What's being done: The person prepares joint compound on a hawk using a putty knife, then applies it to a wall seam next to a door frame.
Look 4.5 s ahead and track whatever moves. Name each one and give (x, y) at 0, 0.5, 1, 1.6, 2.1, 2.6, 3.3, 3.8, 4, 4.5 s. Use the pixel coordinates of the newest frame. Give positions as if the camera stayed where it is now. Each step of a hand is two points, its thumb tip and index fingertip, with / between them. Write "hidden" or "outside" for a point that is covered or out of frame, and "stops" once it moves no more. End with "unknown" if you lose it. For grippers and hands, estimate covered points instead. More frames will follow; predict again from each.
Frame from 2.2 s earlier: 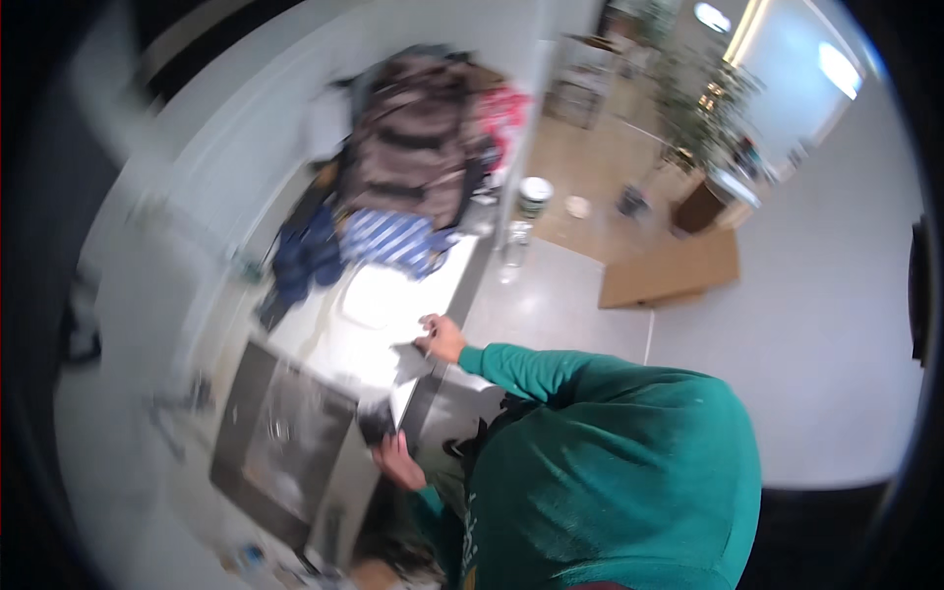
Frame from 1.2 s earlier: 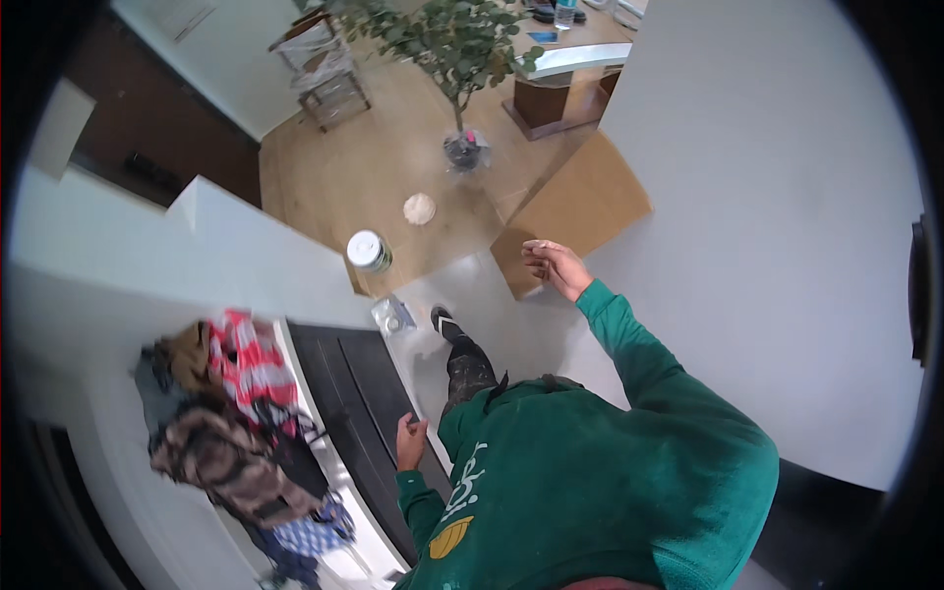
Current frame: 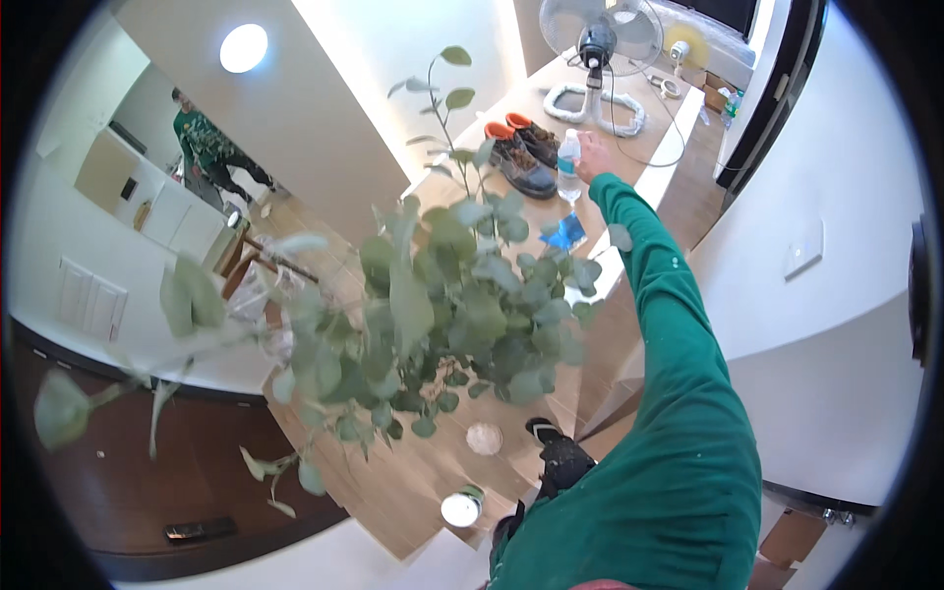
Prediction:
clear water bottle with blue label: (569, 167) (584, 174) (631, 443) outside outside outside outside outside outside outside
left hand: (493, 546)/(492, 546) (476, 515)/(472, 515) (541, 570)/(513, 566) outside outside unknown
right hand: (574, 158)/(579, 135) (591, 156)/(593, 136) (645, 426)/(632, 397) outside unknown

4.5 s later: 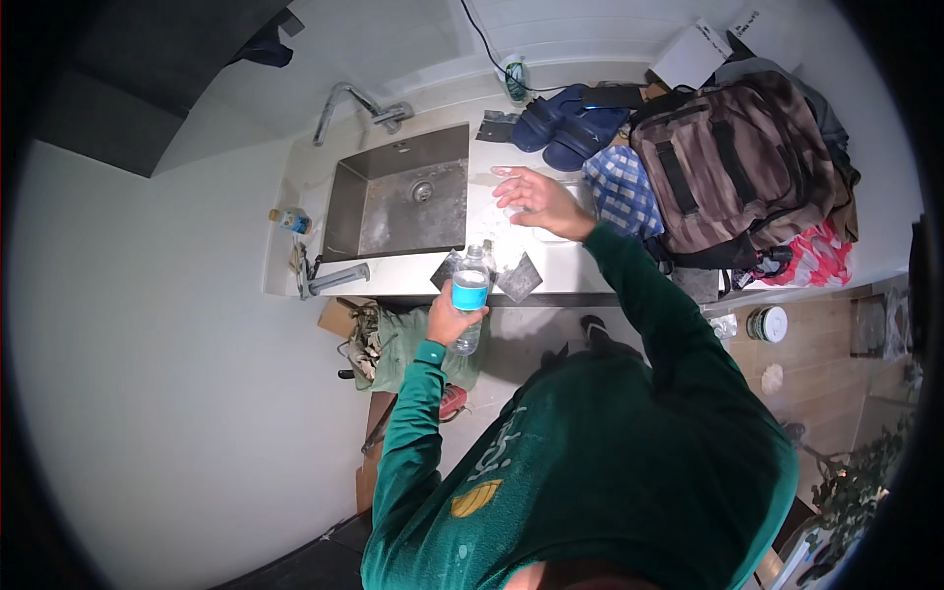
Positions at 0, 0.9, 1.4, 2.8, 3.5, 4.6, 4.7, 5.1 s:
small white bottle cap: (515, 211) (593, 240) (598, 246) (612, 250) (613, 251) stops
right hand: (515, 228)/(495, 177) (591, 251)/(589, 200) (596, 257)/(597, 207) (611, 261)/(616, 213) (613, 261)/(618, 215) stops

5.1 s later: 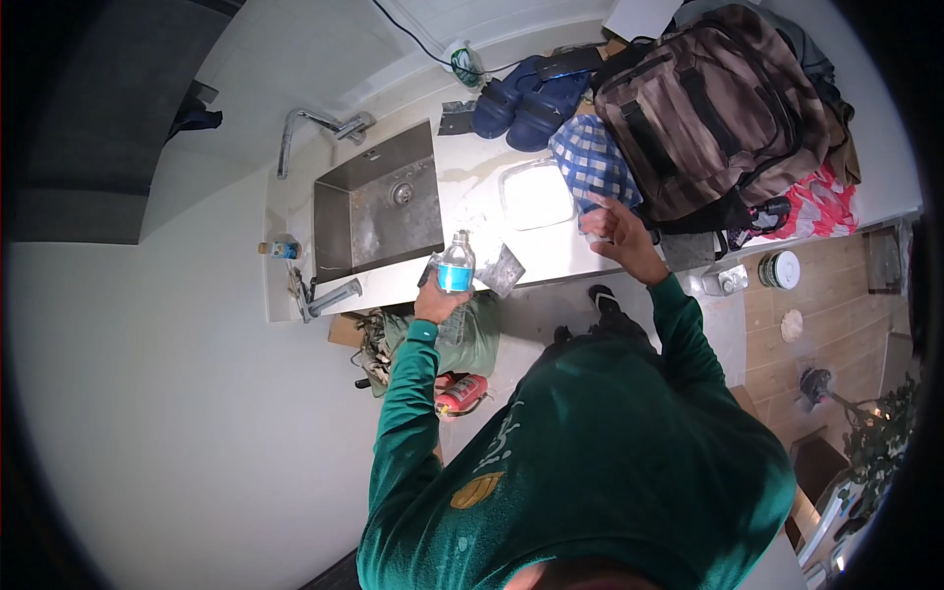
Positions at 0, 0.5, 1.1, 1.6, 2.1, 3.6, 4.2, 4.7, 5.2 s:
clear water bottle with blue label: (454, 277) (445, 281) (584, 354) (570, 345) (450, 290) (454, 276) (453, 276) (454, 283) (634, 360)
small white bottle cap: (593, 237) (579, 245) (613, 356) (705, 369) (665, 331) (649, 311) (653, 313) (635, 317) (677, 379)
left hand: (469, 293)/(444, 274) (466, 295)/(438, 274) (594, 376)/(583, 328) (589, 357)/(564, 327) (465, 302)/(438, 282) (465, 293)/(436, 261) (465, 292)/(439, 265) (470, 299)/(445, 269) (640, 386)/(641, 333)
right hand: (593, 248)/(593, 198) (579, 258)/(576, 208) (614, 369)/(603, 328) (700, 380)/(713, 339) (661, 344)/(677, 298) (644, 325)/(661, 278) (648, 327)/(665, 280) (631, 330)/(646, 286) (671, 391)/(685, 362)

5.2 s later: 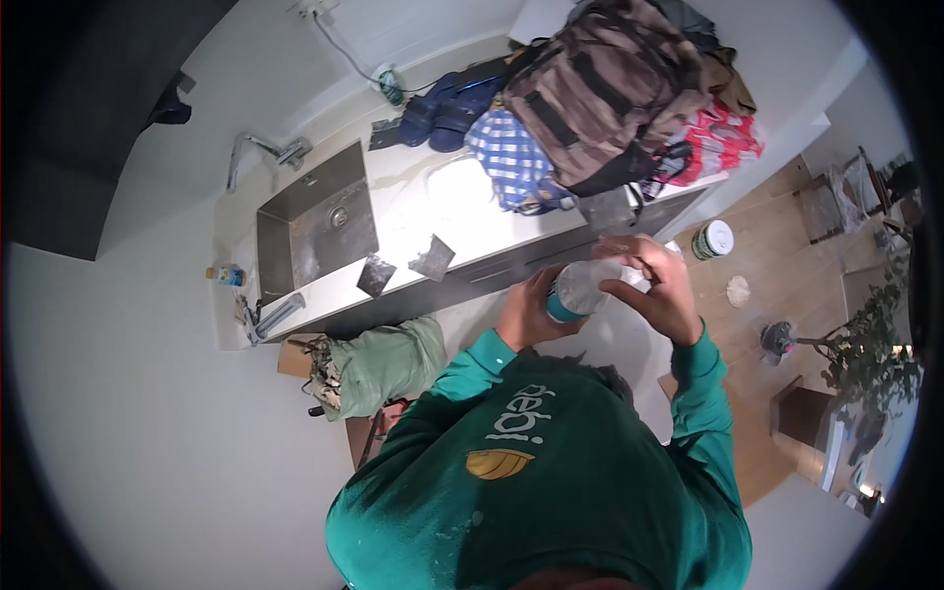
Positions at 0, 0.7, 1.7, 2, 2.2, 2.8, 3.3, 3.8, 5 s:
clear water bottle with blue label: (571, 295) (779, 337) (839, 317) (857, 342) (862, 366) (855, 459) (850, 463) hidden hidden
small white bottle cap: (609, 271) (833, 342) (860, 329) (870, 358) (870, 384) hidden hidden hidden hidden
left hand: (584, 320)/(571, 266) (772, 356)/(791, 319) (819, 325)/(830, 317) (839, 344)/(849, 343) (848, 369)/(856, 370) (819, 345)/(818, 337) (748, 245)/(738, 244) (707, 315)/(694, 309) (373, 331)/(392, 328)
right hand: (609, 289)/(609, 249) (824, 351)/(854, 305) (861, 322)/(867, 319) (867, 350)/(881, 347) (868, 376)/(877, 380) (859, 460)/(863, 471) (861, 468)/(855, 482) (793, 384)/(792, 386) (448, 265)/(453, 282)

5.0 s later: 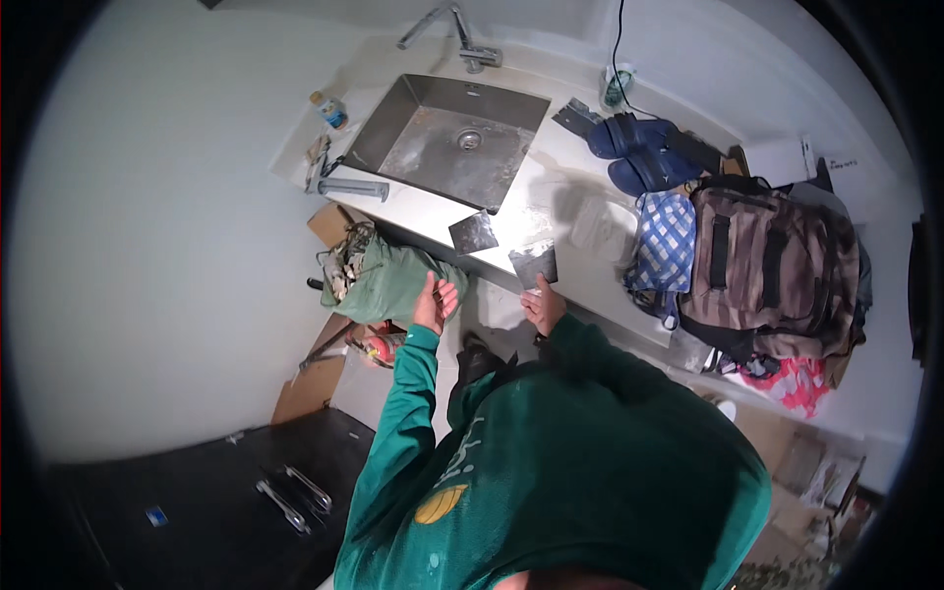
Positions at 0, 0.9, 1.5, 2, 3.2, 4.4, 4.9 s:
dark rectangular metal scraper: (472, 233) (466, 240) (398, 215) (373, 223) (361, 222) (387, 212) (388, 214)
gray compound-smeared metal scraper: (534, 264) (545, 290) (571, 215) (555, 183) (578, 186) (536, 238) (555, 247)
left hand: (429, 275)/(444, 282) (456, 250)/(467, 267) (405, 237)/(412, 242) (384, 241)/(389, 250) (371, 242)/(377, 250) (383, 230)/(388, 224) (383, 231)/(389, 226)
right hand: (538, 276)/(526, 289) (548, 292)/(550, 307) (580, 214)/(588, 217) (565, 192)/(567, 187) (581, 186)/(581, 179) (539, 264)/(536, 240) (560, 261)/(561, 256)

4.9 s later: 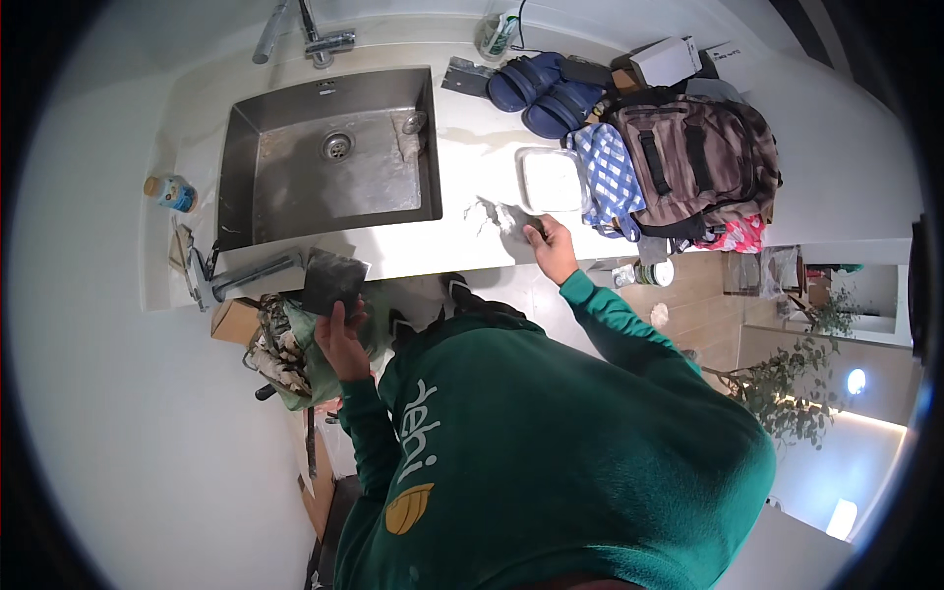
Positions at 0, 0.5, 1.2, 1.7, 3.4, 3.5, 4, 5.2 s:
dark rectangular metal scraper: (333, 283) (325, 303) (327, 313) (328, 314) (328, 311) (333, 314) stops
gray compound-smeared metal scraper: (515, 223) (498, 211) (492, 155) (483, 222) (471, 195) (485, 211) (475, 189) (497, 198)
left hand: (337, 305)/(337, 294) (329, 322)/(328, 311) (332, 337)/(332, 332) (331, 333)/(331, 323) (344, 327)/(336, 316) (346, 330)/(340, 320) (341, 334)/(327, 322) (349, 342)/(340, 328)
right hand: (527, 235)/(524, 229) (509, 211)/(511, 215) (489, 157)/(485, 147) (496, 219)/(489, 219) (500, 212)/(488, 204) (509, 211)/(491, 206) (502, 197)/(486, 189) (511, 214)/(507, 208)

